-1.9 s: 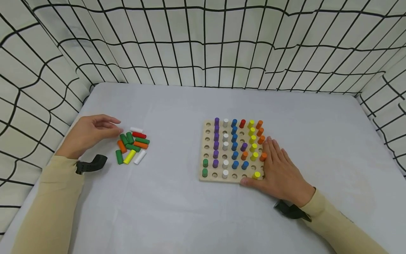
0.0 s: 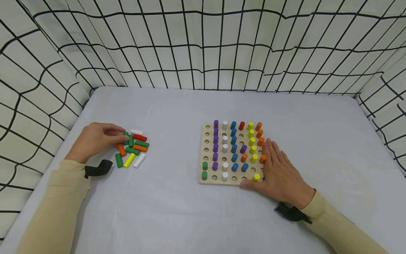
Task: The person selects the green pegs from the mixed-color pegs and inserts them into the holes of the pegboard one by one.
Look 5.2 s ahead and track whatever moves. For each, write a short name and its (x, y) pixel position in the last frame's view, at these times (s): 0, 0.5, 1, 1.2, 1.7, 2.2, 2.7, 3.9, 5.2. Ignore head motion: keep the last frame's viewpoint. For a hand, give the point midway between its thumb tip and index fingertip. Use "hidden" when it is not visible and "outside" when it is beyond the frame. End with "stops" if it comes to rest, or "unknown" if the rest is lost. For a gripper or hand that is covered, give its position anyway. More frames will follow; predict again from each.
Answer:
green peg: (126, 138) (126, 138) (124, 136) (123, 136) (123, 131) (127, 129) (139, 128) (167, 128) (190, 133)
left hand: (121, 135) (121, 135) (119, 134) (118, 134) (119, 129) (122, 127) (132, 126) (161, 126) (184, 131)

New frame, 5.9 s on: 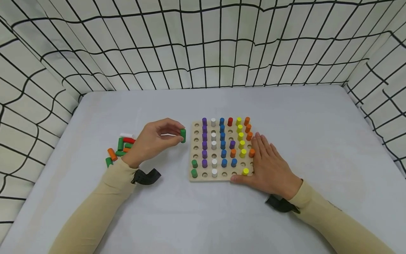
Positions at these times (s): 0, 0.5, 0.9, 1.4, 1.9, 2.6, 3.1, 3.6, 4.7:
green peg: (183, 135) (189, 140) (191, 143) (194, 148) (195, 152) stops
left hand: (176, 135) (182, 140) (183, 143) (186, 148) (188, 152) (188, 154) (188, 154) (185, 151) (137, 132)

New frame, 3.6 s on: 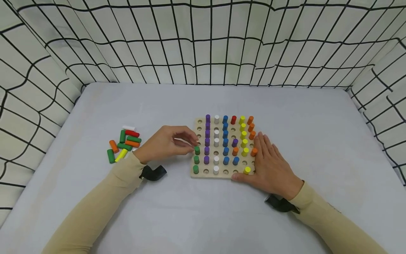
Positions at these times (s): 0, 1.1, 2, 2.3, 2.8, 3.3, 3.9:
left hand: (187, 146) (141, 125) (118, 122) (115, 124) (116, 129) (118, 132) (118, 132)

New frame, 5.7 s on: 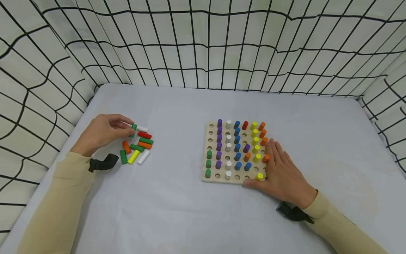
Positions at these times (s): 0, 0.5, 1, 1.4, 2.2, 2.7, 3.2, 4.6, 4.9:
green peg: (133, 131) (139, 130) (146, 128) (154, 128) (174, 130) (187, 129) (196, 129) (207, 143) (208, 145)
left hand: (129, 128) (134, 127) (140, 127) (149, 126) (168, 128) (180, 128) (189, 129) (200, 142) (201, 144)

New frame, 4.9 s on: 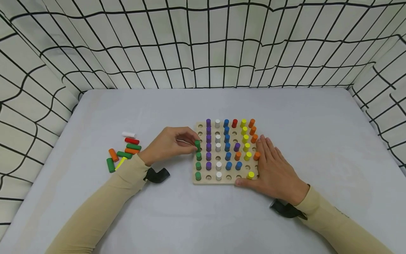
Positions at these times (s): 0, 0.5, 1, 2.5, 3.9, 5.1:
left hand: (190, 146) (191, 147) (191, 147) (163, 143) (110, 146) (105, 159)

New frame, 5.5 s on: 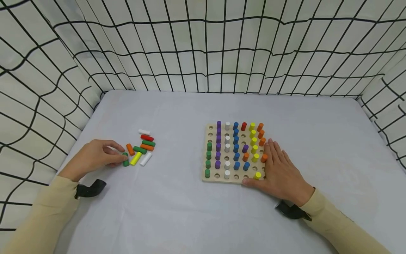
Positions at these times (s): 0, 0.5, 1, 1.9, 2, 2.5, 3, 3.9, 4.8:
green peg: (126, 159) (126, 159) (123, 156) (132, 150) (134, 148) (144, 141) (154, 139) (174, 133) (189, 133)
left hand: (121, 156) (122, 157) (120, 154) (127, 146) (129, 145) (139, 139) (149, 137) (169, 131) (182, 131)

